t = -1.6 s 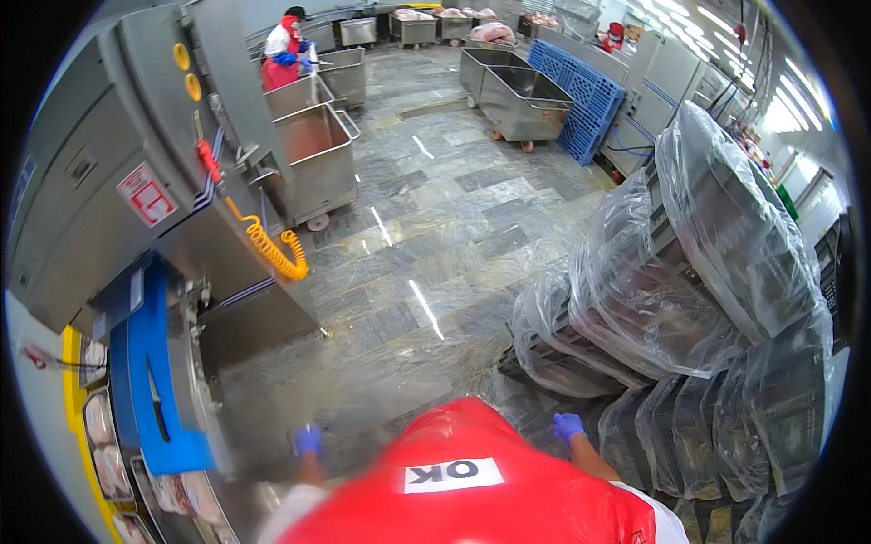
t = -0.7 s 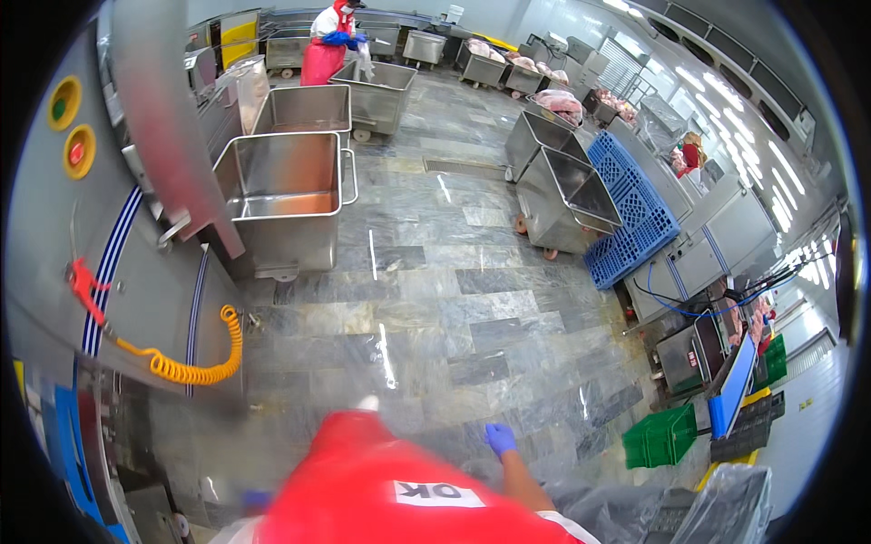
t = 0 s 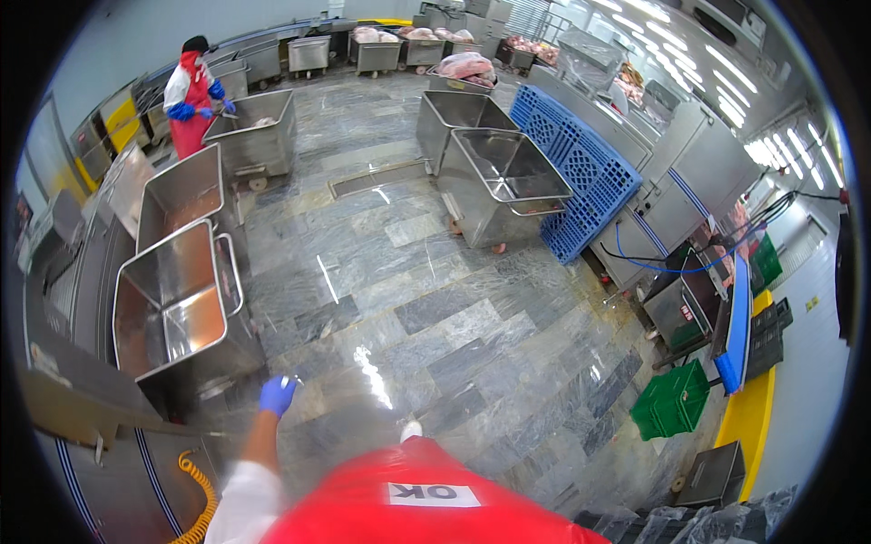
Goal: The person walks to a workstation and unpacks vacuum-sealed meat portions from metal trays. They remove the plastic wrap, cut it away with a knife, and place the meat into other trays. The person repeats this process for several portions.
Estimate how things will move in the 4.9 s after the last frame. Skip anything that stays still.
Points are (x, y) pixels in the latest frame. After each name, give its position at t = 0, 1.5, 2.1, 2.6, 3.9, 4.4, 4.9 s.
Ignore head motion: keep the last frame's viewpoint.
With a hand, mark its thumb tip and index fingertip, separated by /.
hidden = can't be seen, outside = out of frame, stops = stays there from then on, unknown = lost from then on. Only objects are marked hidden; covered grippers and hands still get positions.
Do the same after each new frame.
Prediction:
empty stainless steel wheeled bin: (504, 182) (506, 175) (513, 186) (536, 228) (588, 277) (569, 269) (493, 246)
small white scrap: (284, 382) hidden hidden hidden (390, 477) (418, 528) (457, 531)
left hand: (295, 381)/(287, 385) (392, 468)/(392, 481) (409, 469)/(404, 479) (397, 433)/(389, 437) (405, 472)/(396, 472) (428, 524)/(429, 525) (458, 521)/(462, 526)
right hand: (492, 491)/(496, 492) (489, 215)/(496, 206) (501, 223)/(509, 229) (540, 269)/(548, 282) (539, 279)/(545, 285) (528, 302)/(534, 303) (459, 332)/(467, 327)

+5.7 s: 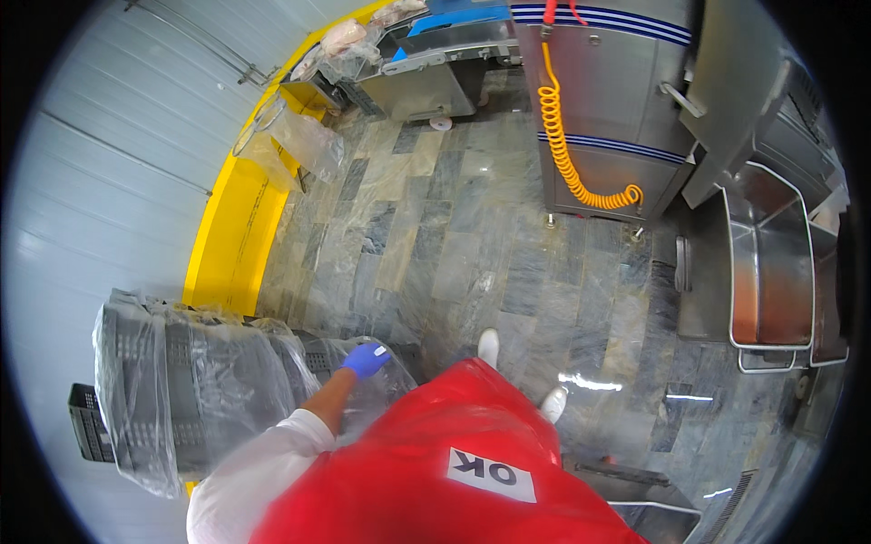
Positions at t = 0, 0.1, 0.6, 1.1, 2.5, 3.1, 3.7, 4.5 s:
empty stainless steel wheeled bin: (640, 509) (645, 500) (630, 440) (629, 364) (447, 202) (407, 157) (378, 111) (384, 84)
small white scrap: (380, 351) (380, 341) (368, 262) (308, 253) (264, 197) (269, 170) (274, 148) (277, 113)
left hand: (387, 357)/(384, 356) (386, 347)/(383, 348) (377, 264)/(373, 269) (315, 253)/(312, 261) (269, 197)/(267, 201) (258, 225)/(256, 228) (276, 150)/(276, 151) (280, 110)/(281, 115)
right hand: (587, 476)/(582, 482) (591, 481)/(586, 485) (553, 444)/(552, 456) (526, 404)/(535, 411) (414, 263)/(423, 272) (403, 196)/(409, 204) (375, 155)/(386, 161) (368, 153)/(373, 158)

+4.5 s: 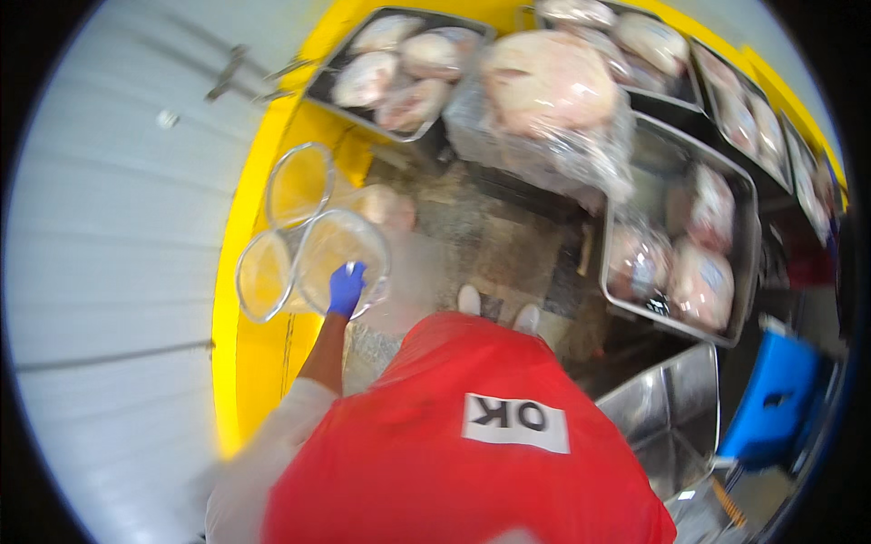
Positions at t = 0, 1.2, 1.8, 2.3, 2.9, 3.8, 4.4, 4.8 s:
large skin-on pork portion: (548, 84) (548, 84) (545, 93) (546, 88) (580, 75) (488, 63) (485, 60) (491, 71)
clear plastic meat wrap: (547, 106) (539, 126) (552, 128) (547, 109) (590, 105) (541, 105) (536, 91) (523, 114)
left hand: (361, 264)/(362, 273) (465, 125)/(454, 108) (526, 54)/(516, 59) (538, 49)/(546, 64) (541, 65)/(557, 84) (455, 44)/(451, 56) (496, 86)/(489, 70) (398, 99)/(396, 96)
right hand: (568, 402)/(569, 404) (591, 165)/(605, 158) (605, 157)/(591, 156) (608, 135)/(590, 128) (640, 60)/(631, 68) (591, 99)/(604, 95) (585, 63)/(587, 64) (640, 136)/(635, 134)

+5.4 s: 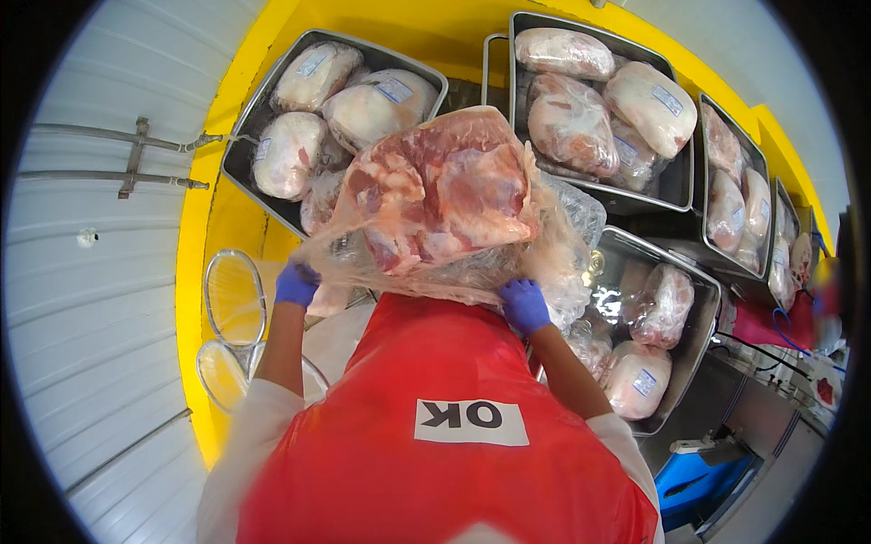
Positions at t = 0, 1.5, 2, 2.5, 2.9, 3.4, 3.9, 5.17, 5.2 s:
large skin-on pork portion: (438, 194) (447, 192) (447, 194) (448, 195) (447, 190) (450, 197) (450, 199) (473, 195) (458, 194)
clear plastic meat wrap: (429, 258) (505, 219) (480, 257) (492, 264) (502, 262) (496, 261) (512, 246) (496, 226) (502, 244)
left hand: (297, 255)/(304, 253) (367, 262)/(358, 257) (341, 255)/(327, 220) (359, 262)/(347, 206) (346, 232)/(339, 179) (415, 147)/(399, 134) (424, 137)/(426, 149) (431, 166)/(418, 153) (426, 166)/(408, 148)
right hand: (498, 309)/(500, 295) (609, 215)/(610, 222) (552, 292)/(564, 277) (566, 266)/(558, 273) (561, 290)/(555, 294) (518, 274)/(511, 273) (504, 250)/(497, 238) (561, 246)/(564, 254) (575, 257)/(576, 263)

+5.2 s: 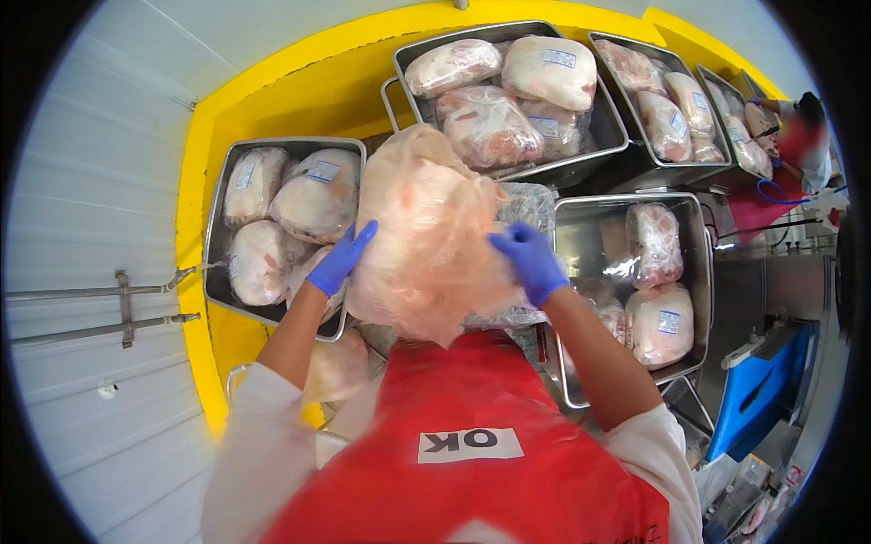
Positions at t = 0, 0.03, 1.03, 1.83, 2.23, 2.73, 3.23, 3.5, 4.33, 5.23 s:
large skin-on pork portion: (422, 234) (410, 238) (401, 240) (409, 244) (405, 246) (406, 248) (532, 238) (566, 244) (419, 280) (391, 299)
clear plastic meat wrap: (449, 252) (463, 265) (444, 250) (496, 260) (479, 259) (480, 219) (404, 219) (450, 229) (482, 270) (469, 256)
left hand: (373, 225)/(361, 218) (369, 227)/(351, 217) (313, 246)/(310, 249) (338, 294)/(343, 291) (344, 232)/(367, 234) (346, 224)/(365, 222) (453, 208)/(480, 201) (492, 216)/(519, 210) (373, 257)/(368, 244) (342, 298)/(329, 294)
right hand: (515, 241)/(522, 247) (534, 244)/(538, 249) (535, 252)/(538, 248) (566, 260)/(570, 251) (484, 250)/(479, 248) (481, 221)/(460, 220) (645, 194)/(619, 189) (657, 188)/(639, 197) (425, 226)/(431, 216) (443, 305)/(430, 266)

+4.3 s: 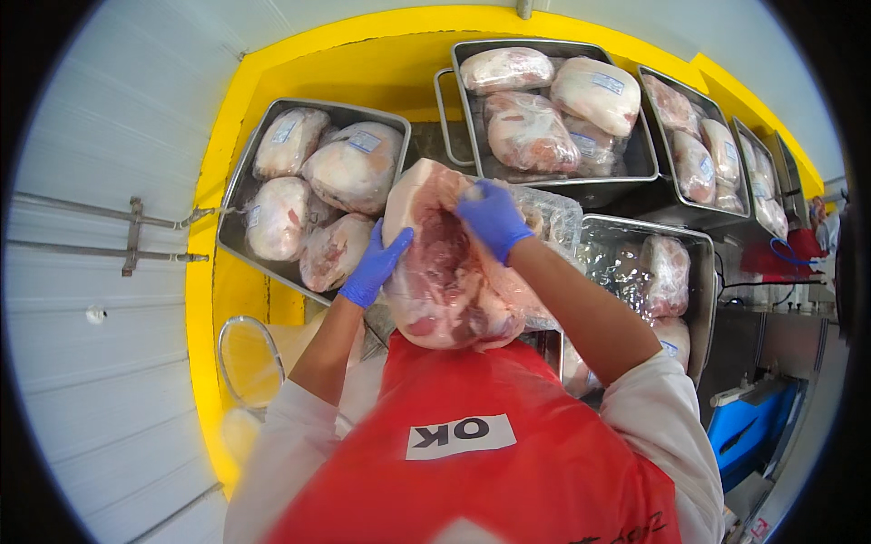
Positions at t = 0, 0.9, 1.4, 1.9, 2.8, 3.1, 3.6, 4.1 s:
large skin-on pork portion: (442, 258) (409, 274) (410, 271) (421, 266) (435, 279) (441, 274) (428, 278) (433, 273)
clear plastic meat wrap: (506, 258) (495, 244) (503, 263) (517, 265) (484, 211) (496, 218) (488, 217) (485, 212)
left hand: (403, 227)/(396, 217) (360, 264)/(345, 261) (458, 321)/(445, 267) (475, 251)/(473, 245) (473, 208)/(461, 191) (467, 265)/(458, 218) (434, 223)/(426, 213) (429, 215)/(421, 214)
right hand: (460, 206)/(466, 199) (461, 287)/(455, 247) (496, 294)/(495, 290) (493, 301)/(510, 241) (516, 222)/(518, 229) (527, 254)/(528, 248) (557, 273)/(554, 273) (504, 285)/(500, 283)

